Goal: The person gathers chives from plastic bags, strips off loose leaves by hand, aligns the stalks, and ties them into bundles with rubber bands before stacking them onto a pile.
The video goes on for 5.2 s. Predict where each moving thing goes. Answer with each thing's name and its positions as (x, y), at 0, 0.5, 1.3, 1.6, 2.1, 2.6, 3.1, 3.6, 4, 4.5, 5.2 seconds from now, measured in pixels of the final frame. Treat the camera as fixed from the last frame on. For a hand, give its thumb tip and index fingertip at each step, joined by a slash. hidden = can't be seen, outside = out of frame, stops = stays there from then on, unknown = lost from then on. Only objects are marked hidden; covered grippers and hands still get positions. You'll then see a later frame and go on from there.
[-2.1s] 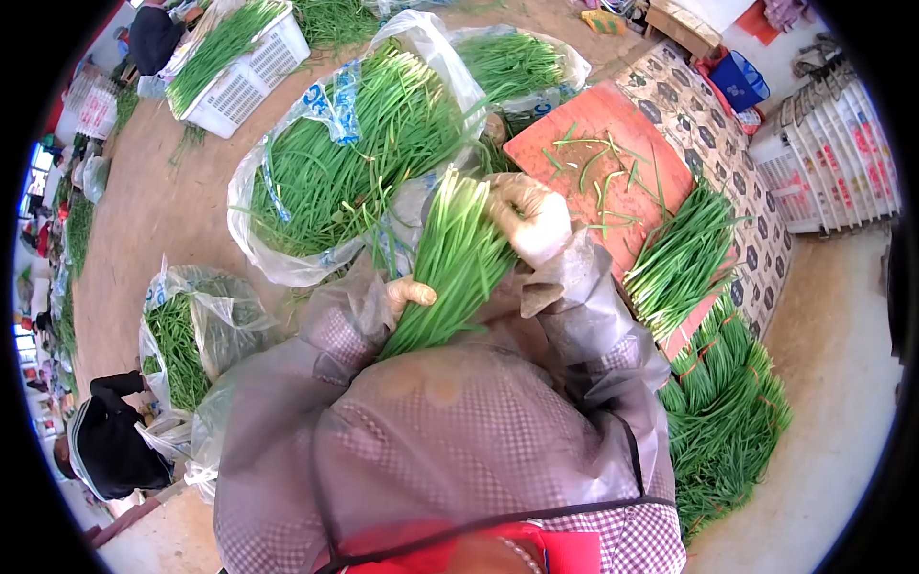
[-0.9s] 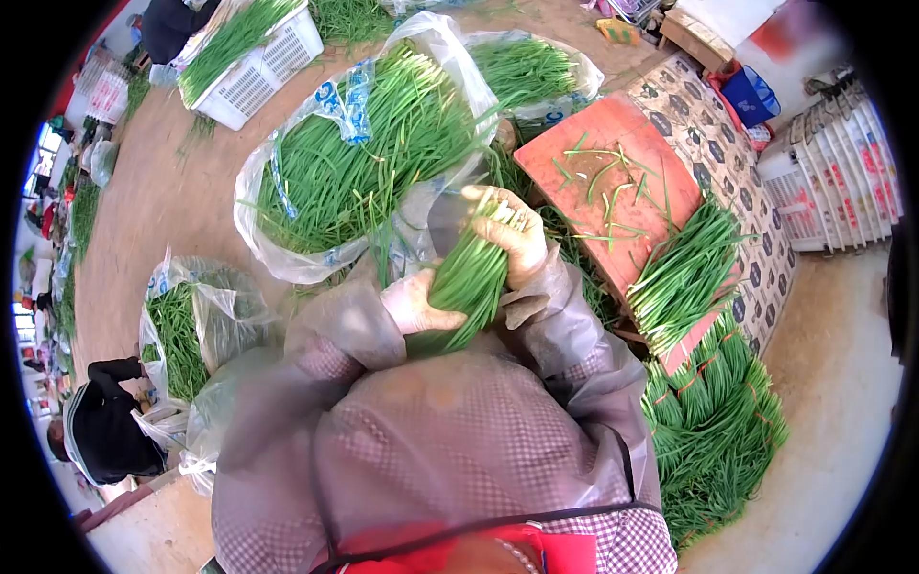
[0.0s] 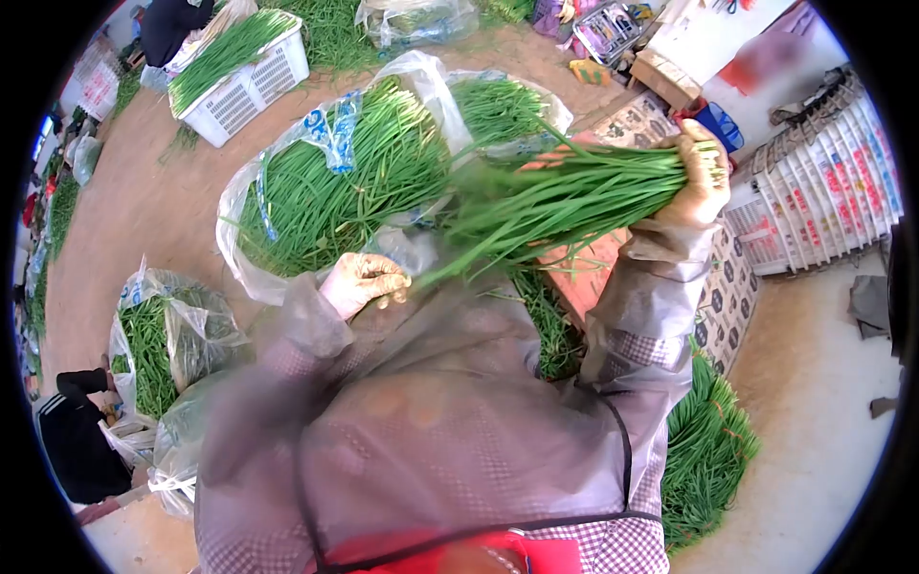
bunch of green chives: (589, 194) (517, 203) (449, 240) (438, 250) (417, 231) (624, 141) (685, 183) (711, 311) (656, 298) (661, 307) (664, 310)
left hand: (402, 281)/(407, 282) (420, 221)/(449, 260) (437, 294)/(459, 280) (388, 313)/(453, 307) (402, 311)/(445, 287) (581, 250)/(592, 182) (624, 239)/(637, 202) (654, 270)/(643, 262) (659, 315)/(645, 295) (645, 337)/(621, 278) (600, 344)/(628, 300)
right hand: (686, 140)/(688, 126) (458, 258)/(458, 276) (453, 272)/(448, 253) (465, 302)/(448, 283) (523, 315)/(550, 253) (566, 197)/(617, 156) (651, 196)/(661, 178) (733, 288)/(724, 281) (663, 282)/(656, 290) (682, 337)/(677, 327) (628, 349)/(621, 342)

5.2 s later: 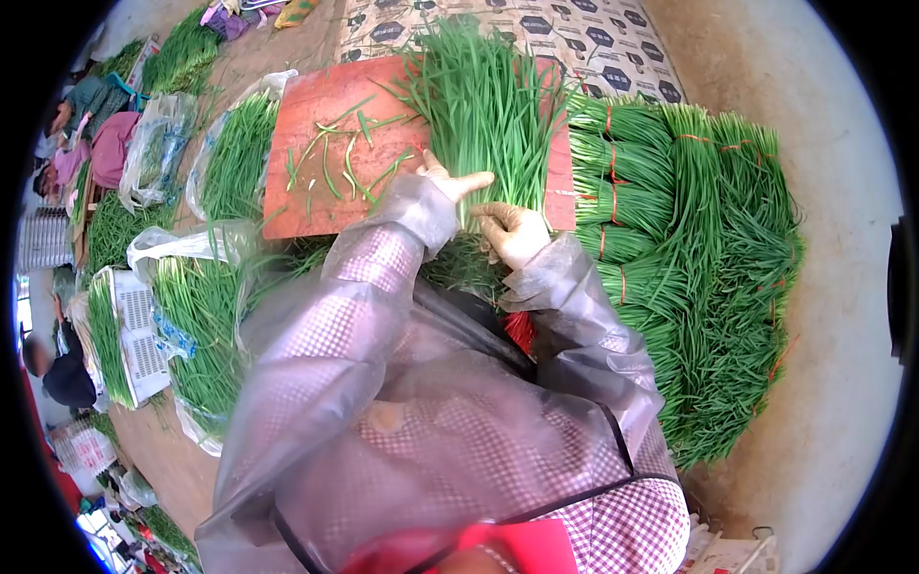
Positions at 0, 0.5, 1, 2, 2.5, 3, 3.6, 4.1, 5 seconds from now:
bunch of green chives: (491, 132) (487, 128) (486, 131) (486, 134) (470, 125) (468, 117) (467, 124) (474, 120) (463, 110)
left hand: (469, 231)/(456, 159) (493, 188)/(417, 154) (483, 190)/(416, 157) (479, 183)/(419, 151) (456, 204)/(447, 161) (481, 195)/(415, 153) (478, 194)/(413, 154) (481, 195)/(417, 155) (434, 194)/(425, 179)
right hand: (482, 221)/(473, 218) (465, 216)/(479, 216) (460, 219)/(475, 221) (535, 133)/(537, 147) (477, 188)/(482, 191) (491, 195)/(492, 190) (528, 183)/(534, 175) (545, 169)/(538, 165) (417, 157)/(420, 152)

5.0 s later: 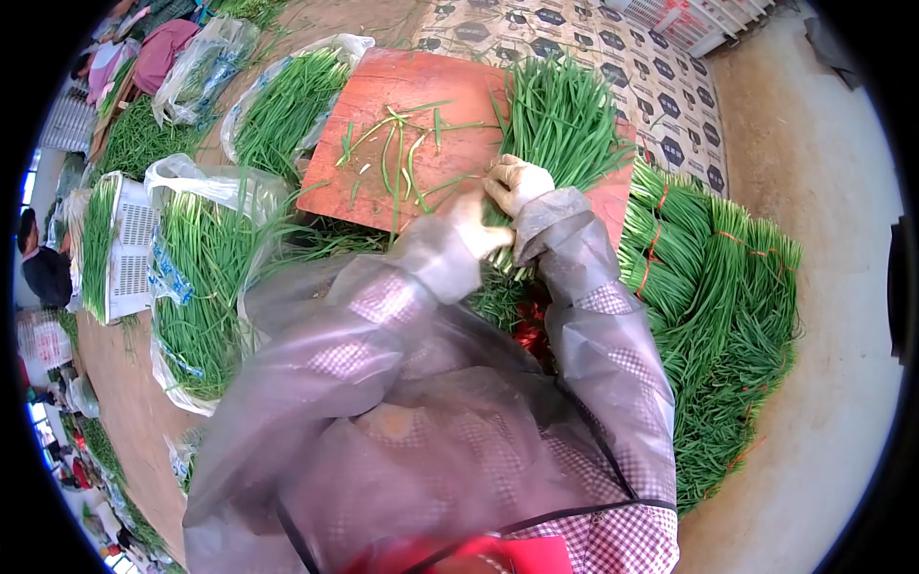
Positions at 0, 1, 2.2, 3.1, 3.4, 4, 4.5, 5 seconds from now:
bunch of green chives: (546, 151) (543, 156) (540, 159) (541, 154) (546, 145) (531, 173) (545, 173) (527, 209)
red tie band: hidden (487, 184) (483, 173) (487, 167) (507, 173) hidden hidden (448, 232)
left hand: (488, 222)/(483, 203) (482, 199)/(481, 194) (475, 210)/(464, 202) (493, 194)/(480, 162) (506, 240)/(483, 167) (468, 215)/(463, 140) (460, 207)/(459, 164) (446, 216)/(461, 159)
right hand: (488, 183)/(492, 178) (495, 206)/(496, 205) (487, 182)/(486, 184) (489, 176)/(485, 178) (499, 171)/(495, 171) (468, 193)/(464, 197) (441, 142)/(425, 136) (422, 289)/(413, 289)

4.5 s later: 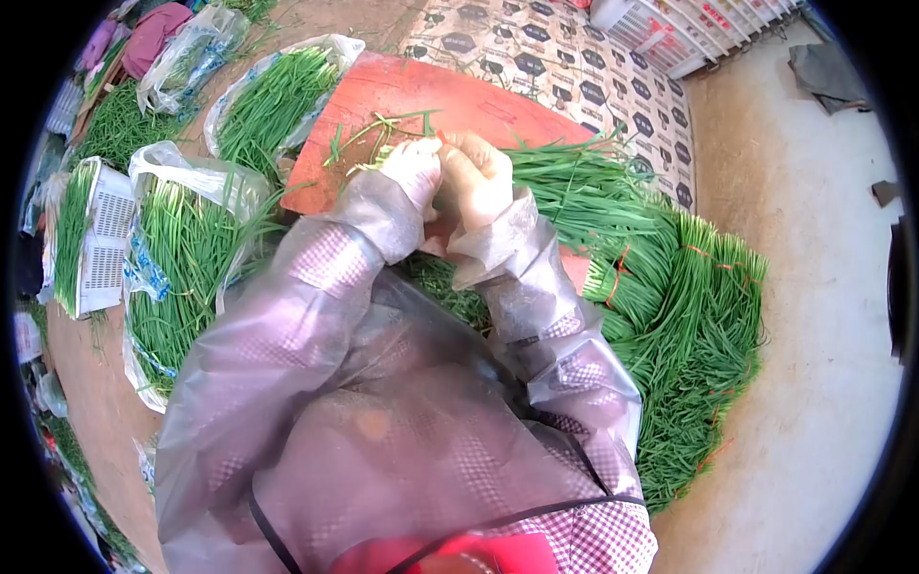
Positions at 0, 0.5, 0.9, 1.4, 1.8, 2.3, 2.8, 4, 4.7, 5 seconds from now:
bunch of green chives: (534, 187) (509, 219) (510, 221) (510, 223) (499, 220) (513, 222) (506, 225) (515, 224) (511, 220) (500, 225)
left hand: (449, 214)/(451, 173) (431, 223)/(449, 169) (429, 236)/(445, 181) stops
right hand: (444, 151)/(429, 144) (410, 292)/(401, 291) (413, 290)/(411, 280) (573, 208)/(574, 209) (514, 177)/(523, 160) (643, 162)/(636, 171) (534, 195)/(530, 186) (631, 219)/(621, 230) (611, 173)/(610, 152) (513, 206)/(514, 195)

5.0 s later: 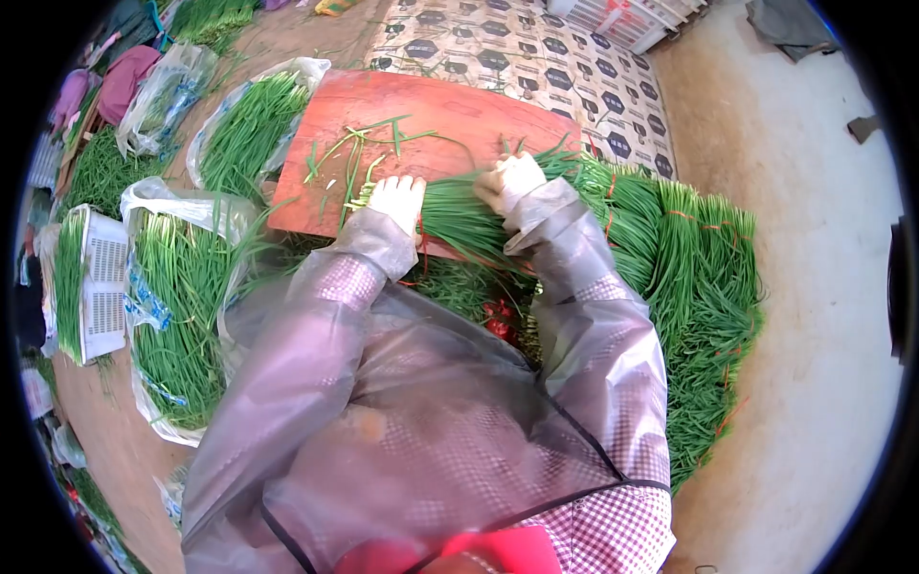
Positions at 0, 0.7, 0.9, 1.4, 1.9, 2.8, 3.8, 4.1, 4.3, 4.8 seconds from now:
bunch of green chives: (477, 212) (486, 211) (491, 208) (475, 143) (401, 107) (214, 280) (239, 304) (239, 311) (239, 310) (249, 307)
red tie band: (422, 232) (422, 230) (425, 218) (434, 271) (425, 208) (284, 350) (288, 373) (290, 386) (289, 383) (298, 388)
left hand: (411, 230)/(419, 181) (412, 233)/(419, 183) (418, 229)/(420, 171) (446, 249)/(462, 218) (422, 225)/(428, 194) (267, 341)/(269, 292) (253, 372)/(291, 328) (254, 384)/(295, 340) (254, 381)/(295, 339) (263, 384)/(306, 347)
right hand: (486, 192)/(486, 182) (535, 162)/(531, 156) (564, 188)/(557, 158) (452, 224)/(473, 155) (413, 207)/(414, 158) (201, 245)/(186, 232) (282, 207)/(264, 182) (254, 138)/(248, 135) (224, 312)/(207, 275) (240, 211)/(247, 205)

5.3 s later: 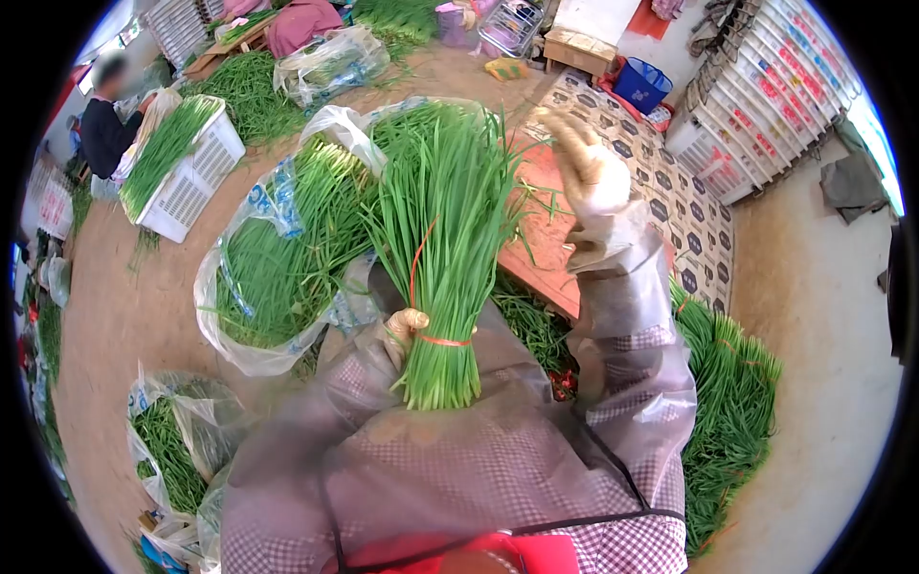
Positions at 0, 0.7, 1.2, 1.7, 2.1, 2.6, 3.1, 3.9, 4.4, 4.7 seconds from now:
bunch of green chives: (445, 258) (453, 264) (457, 262) (433, 207) (437, 194) (430, 189) (503, 213) (652, 307) (679, 307) (767, 369)
red tie band: (444, 342) (450, 347) (452, 345) (442, 263) (454, 239) (464, 234) (500, 242) (653, 284) (703, 265) (823, 333)
left hand: (418, 321)/(465, 314) (430, 325)/(472, 314) (433, 320)/(478, 314) (422, 247)/(462, 234) (436, 225)/(459, 218) (451, 220)/(467, 211) (486, 222)/(516, 235) (556, 245)/(545, 202) (652, 356)/(667, 317) (694, 412)/(714, 363)
right hand: (564, 147)/(546, 114) (527, 144)/(526, 135) (540, 96)/(538, 83) (541, 216)/(530, 211) (509, 268)/(503, 257) (507, 323)/(483, 311) (596, 309)/(606, 265) (640, 346)/(655, 302) (618, 393)/(673, 338) (713, 411)/(733, 388)

